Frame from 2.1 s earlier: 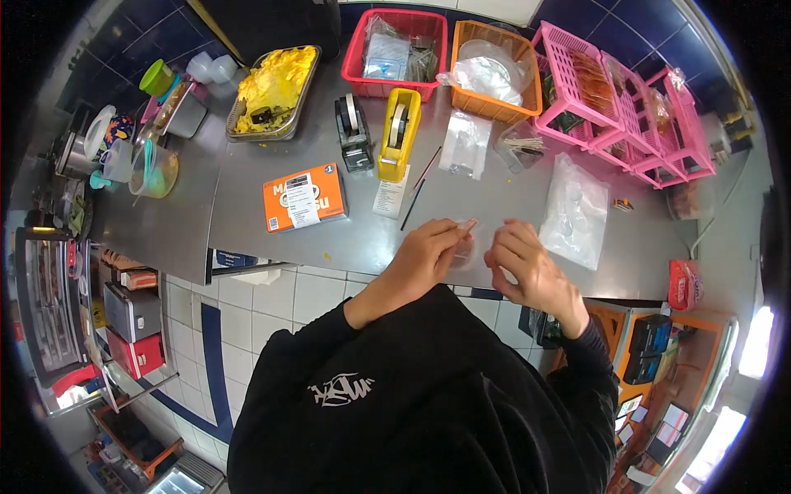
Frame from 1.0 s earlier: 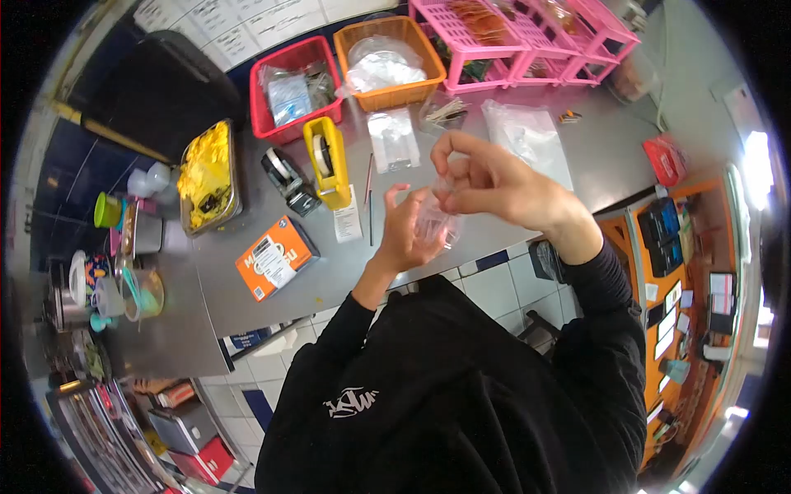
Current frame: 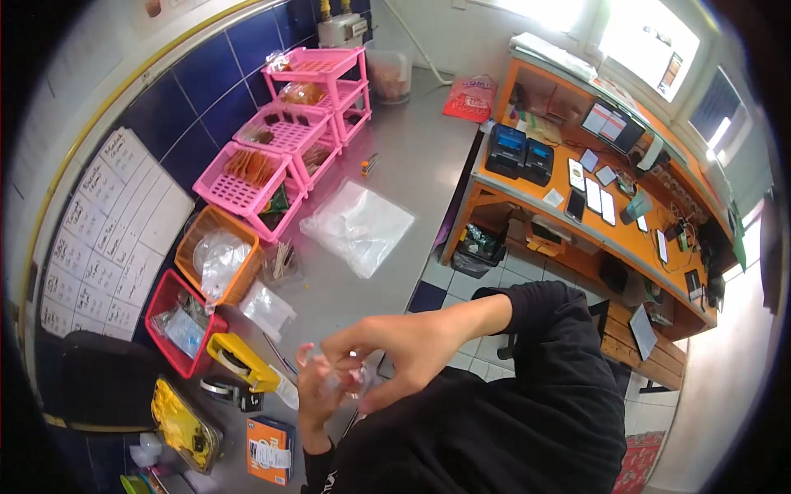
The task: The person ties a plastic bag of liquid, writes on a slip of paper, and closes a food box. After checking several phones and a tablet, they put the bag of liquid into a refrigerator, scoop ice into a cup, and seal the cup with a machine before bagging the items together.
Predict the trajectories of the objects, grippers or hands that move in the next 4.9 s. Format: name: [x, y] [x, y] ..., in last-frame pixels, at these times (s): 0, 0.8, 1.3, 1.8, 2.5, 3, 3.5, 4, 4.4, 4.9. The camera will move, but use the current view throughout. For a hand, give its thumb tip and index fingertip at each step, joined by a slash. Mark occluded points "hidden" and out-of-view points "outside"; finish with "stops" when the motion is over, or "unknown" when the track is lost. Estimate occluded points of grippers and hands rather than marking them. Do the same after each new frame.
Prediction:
plastic cup wrapped in a small clear bag: [351, 374] [328, 297] [327, 326] [378, 404] [320, 339] [339, 293] [303, 300] [296, 305] stops
large clear plastic carrier bag: [360, 227] [360, 227] [360, 227] [360, 227] [360, 227] [360, 227] [360, 227] [359, 222] [356, 219] [347, 242]
left hand: [350, 379]/[344, 370] [320, 284]/[324, 283] [338, 339]/[329, 337] [369, 404]/[365, 401] [320, 344]/[315, 338] [342, 295]/[335, 293] [301, 298]/[296, 300] [352, 243]/[335, 232] [354, 236]/[328, 224] [363, 235]/[333, 220]
right hand: [370, 406]/[361, 377] [331, 302]/[345, 291] [347, 334]/[348, 312] [368, 397]/[357, 391] [326, 333]/[317, 322] [340, 284]/[323, 282] [328, 230]/[325, 230] [344, 231]/[344, 229] [340, 224]/[336, 220] [348, 126]/[341, 130]

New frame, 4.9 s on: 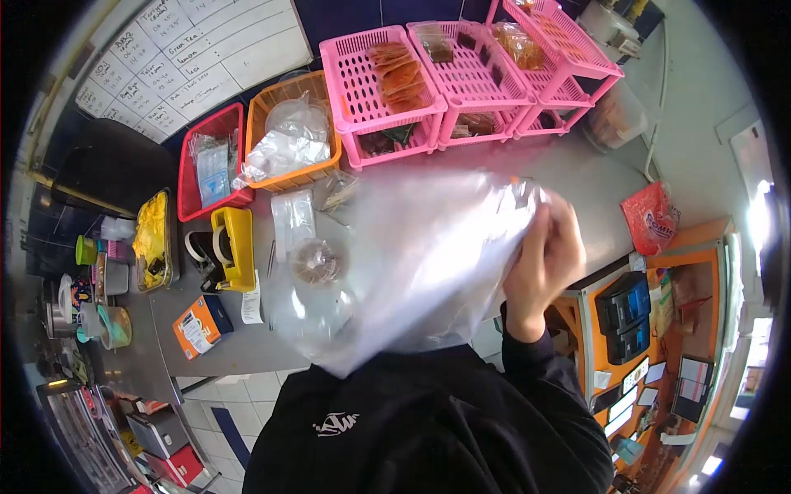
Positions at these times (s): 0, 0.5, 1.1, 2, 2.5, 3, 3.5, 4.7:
large clear plastic carrier bag: [414, 262] [450, 287] [400, 297] [269, 418] [224, 463] [279, 465] [271, 487] [287, 348]
orange food box with a white label: [201, 326] [201, 326] [201, 326] [201, 326] [201, 326] [201, 326] [199, 328] [294, 339]
left hand: [438, 260]/[427, 216] [362, 356]/[394, 320] [340, 320]/[339, 313] [229, 458]/[206, 445] outside outside [274, 490]/[246, 473] [269, 403]/[226, 354]
right hand: [538, 215]/[525, 203] [553, 227]/[559, 208] [524, 231]/[533, 214] [297, 457]/[297, 441] [236, 463]/[221, 471] [254, 439]/[251, 435] [208, 350]/[169, 331] [301, 360]/[262, 354]

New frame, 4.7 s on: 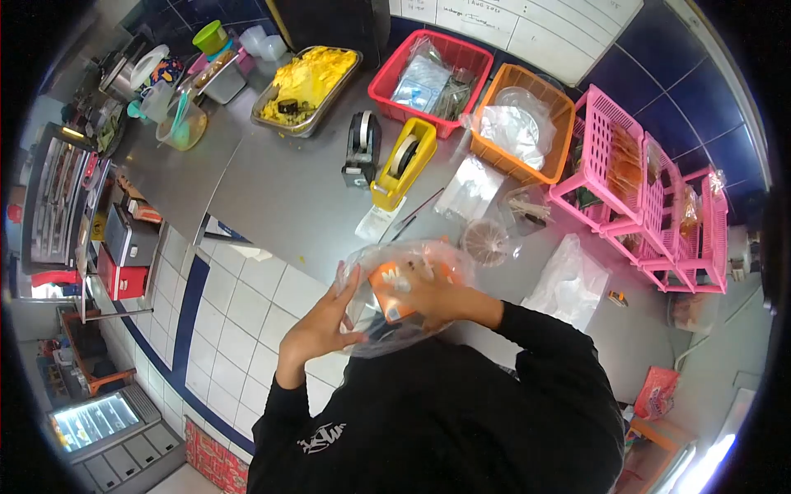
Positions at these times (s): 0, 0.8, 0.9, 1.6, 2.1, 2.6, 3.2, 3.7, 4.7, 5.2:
large clear plastic carrier bag: [402, 294] [418, 247] [417, 249] [402, 242] [401, 244] [384, 247] [382, 254] [371, 266] [341, 306] [390, 279]
clear plastic sleeve of cup lids: [515, 126] [525, 129] [525, 129] [533, 128] [523, 124] stops
blue and white packet of plastic bags: [420, 84] [420, 84] [420, 84] [420, 84] [420, 84] [443, 102] [441, 95] stops
black utensil in a clear wrapper: hidden hidden hidden hidden hidden hidden [404, 54] [304, 155] [318, 299] [306, 327]
left hand: [363, 339]/[359, 263] [386, 249]/[378, 199] [385, 251]/[377, 203] [361, 275]/[352, 212] [365, 273]/[355, 212] [354, 285]/[342, 226] [340, 295]/[340, 253] [340, 283]/[321, 234] [304, 325]/[303, 286] [396, 350]/[403, 344]
right hand: [415, 316]/[384, 285] [541, 167]/[539, 157] [545, 172]/[540, 160] [489, 118]/[497, 111] [447, 79]/[434, 62] [462, 94]/[439, 79] [421, 80]/[409, 72] [392, 155]/[382, 135] [385, 246]/[374, 236] [415, 309]/[383, 266]

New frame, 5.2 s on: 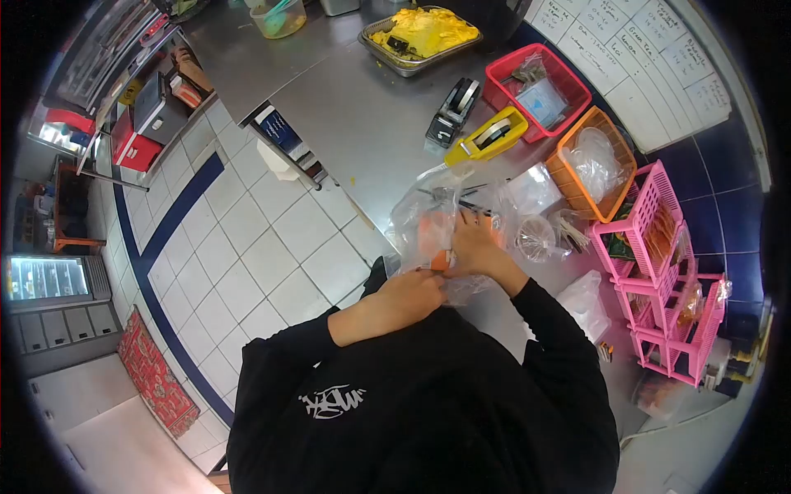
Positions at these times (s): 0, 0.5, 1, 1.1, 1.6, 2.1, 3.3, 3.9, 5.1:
large clear plastic carrier bag: [445, 231] [426, 213] [444, 234] [439, 237] [445, 219] [443, 204] [465, 220] [459, 232] [415, 209]
orange food box with a white label: [455, 241] [442, 216] [445, 246] [438, 245] [437, 244] [441, 239] [459, 225] [449, 215] [444, 239]
left hand: [424, 302]/[433, 299] [416, 260]/[426, 241] [379, 156]/[389, 116] [410, 172]/[427, 139] [438, 179]/[443, 126] [415, 127]/[411, 85] [470, 226]/[462, 187] [469, 211]/[466, 189] [435, 206]/[429, 199]
right hand: [450, 272]/[438, 218] [431, 249]/[424, 190] [543, 301]/[535, 271] [492, 285]/[476, 265] [452, 205]/[450, 194] [471, 200]/[467, 187] [393, 217]/[397, 202] [454, 312]/[452, 289] [560, 244]/[579, 245]

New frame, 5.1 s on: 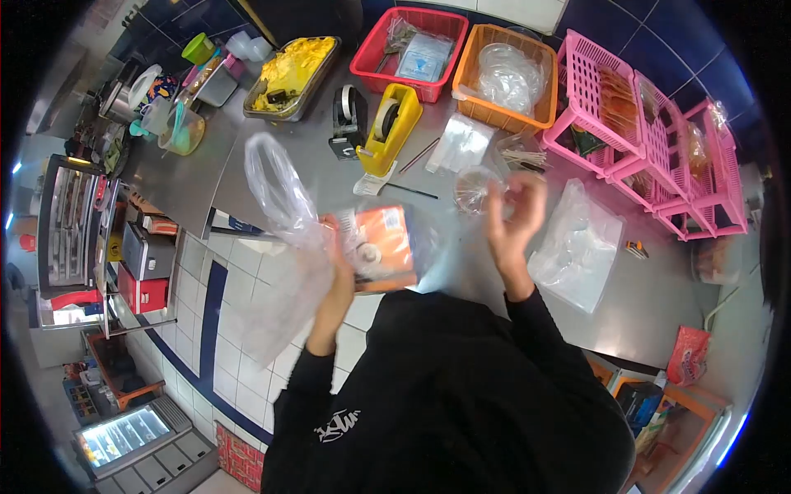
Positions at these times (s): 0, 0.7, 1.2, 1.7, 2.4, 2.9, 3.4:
plastic cup wrapped in a small clear bag: [477, 193] [487, 205] [470, 222] stops
large clear plastic carrier bag: [328, 241] [393, 225] [437, 217] stops
orange food box with a white label: [374, 248] [414, 233] [423, 232] stops
left hand: [341, 229]/[338, 225] [410, 227]/[394, 213] [437, 217]/[444, 204] [440, 221]/[447, 206] [446, 222]/[446, 209] stops
right hand: [480, 188]/[502, 176] [502, 207]/[501, 203] [454, 214]/[455, 205] [467, 214]/[467, 197] [546, 158]/[547, 150] [541, 141]/[546, 137] [530, 163]/[530, 162]

